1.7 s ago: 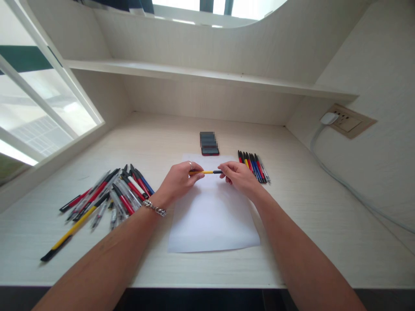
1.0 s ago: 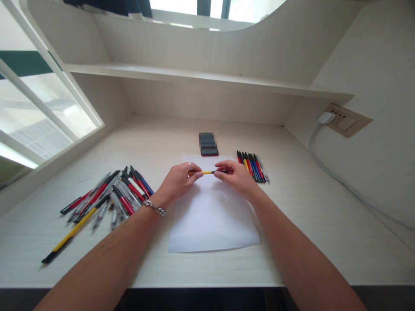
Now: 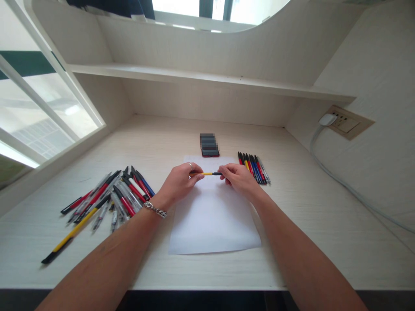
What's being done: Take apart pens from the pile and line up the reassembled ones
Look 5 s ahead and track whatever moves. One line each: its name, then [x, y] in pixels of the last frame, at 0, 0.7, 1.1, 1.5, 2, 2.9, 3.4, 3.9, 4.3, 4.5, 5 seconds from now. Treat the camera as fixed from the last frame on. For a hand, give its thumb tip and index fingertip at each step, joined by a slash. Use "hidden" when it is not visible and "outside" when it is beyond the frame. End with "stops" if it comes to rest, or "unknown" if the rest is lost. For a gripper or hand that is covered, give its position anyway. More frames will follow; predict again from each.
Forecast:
black pen grip section: [219, 174] [218, 173] [219, 174] [218, 174] [218, 173] [222, 171] [215, 164] [210, 168] stops
left hand: [202, 175]/[202, 175] [202, 174]/[201, 177] [200, 173]/[199, 181] [203, 177]/[208, 175] [201, 177]/[206, 177] [194, 175]/[200, 175] [191, 173]/[196, 173] [191, 174]/[197, 173] [192, 175]/[198, 175] [195, 176]/[200, 177] [191, 174]/[195, 174]
right hand: [219, 168]/[219, 177] [215, 174]/[215, 172] [215, 175]/[215, 174] [214, 177]/[213, 174] [215, 176]/[214, 173] [224, 174]/[221, 170] [219, 166]/[214, 164] [214, 167]/[210, 166] [217, 164]/[212, 164] [217, 172]/[212, 172] [222, 169]/[218, 170]

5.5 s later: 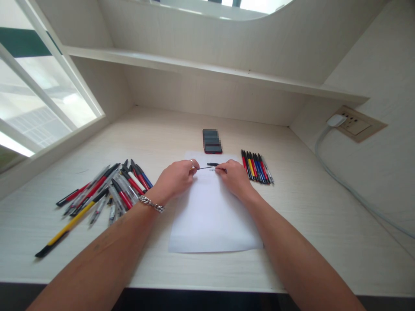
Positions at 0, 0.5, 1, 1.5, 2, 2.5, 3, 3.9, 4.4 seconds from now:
yellow pen barrel: hidden hidden hidden hidden [192, 169] [199, 171] [210, 181] [203, 174] [203, 171]
thin ink refill: [204, 168] [205, 168] [210, 170] [219, 168] [216, 173] stops
left hand: [193, 170]/[198, 170] [194, 171]/[199, 171] [198, 173]/[204, 173] [193, 167]/[197, 167] [197, 170]/[201, 169] [205, 173]/[206, 173] [212, 180]/[209, 184] [204, 174]/[208, 174] [207, 173]/[209, 172]
right hand: [219, 169]/[215, 171] [221, 166]/[217, 167] [219, 169]/[215, 171] [231, 168]/[228, 169] [229, 172]/[224, 174] [222, 169]/[218, 169] [211, 175]/[210, 180] [222, 175]/[217, 172] [220, 179]/[213, 177]

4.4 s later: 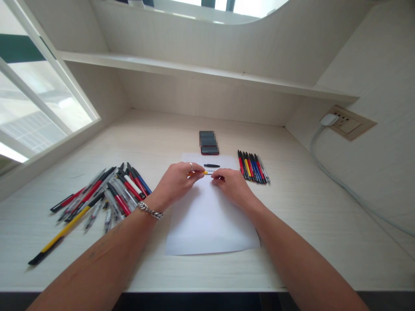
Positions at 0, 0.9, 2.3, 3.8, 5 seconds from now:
yellow pen barrel: [200, 173] [203, 178] [211, 187] [202, 173] [206, 174]
left hand: [203, 174]/[205, 174] [211, 180]/[212, 173] [197, 175]/[197, 177] [202, 175]/[203, 175] [207, 176]/[207, 176]
right hand: [216, 180]/[210, 178] [211, 178]/[210, 177] [230, 174]/[228, 178] [218, 174]/[215, 174] [217, 173]/[214, 172]

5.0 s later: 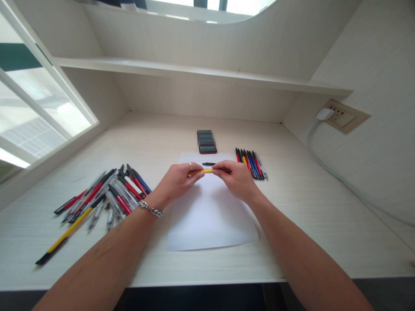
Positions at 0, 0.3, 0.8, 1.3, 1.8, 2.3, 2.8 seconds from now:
yellow pen barrel: [204, 172] [205, 172] [205, 171] [199, 164] [199, 166] [197, 170] [197, 168]
thin ink refill: [211, 172] [211, 172] [211, 172] [209, 173] [210, 174] [219, 167] [221, 166]
right hand: [215, 171]/[211, 169] [215, 171]/[212, 170] [215, 168]/[211, 163] [218, 171]/[215, 171] [219, 171]/[218, 173] [229, 167]/[225, 170] [233, 164]/[227, 167]

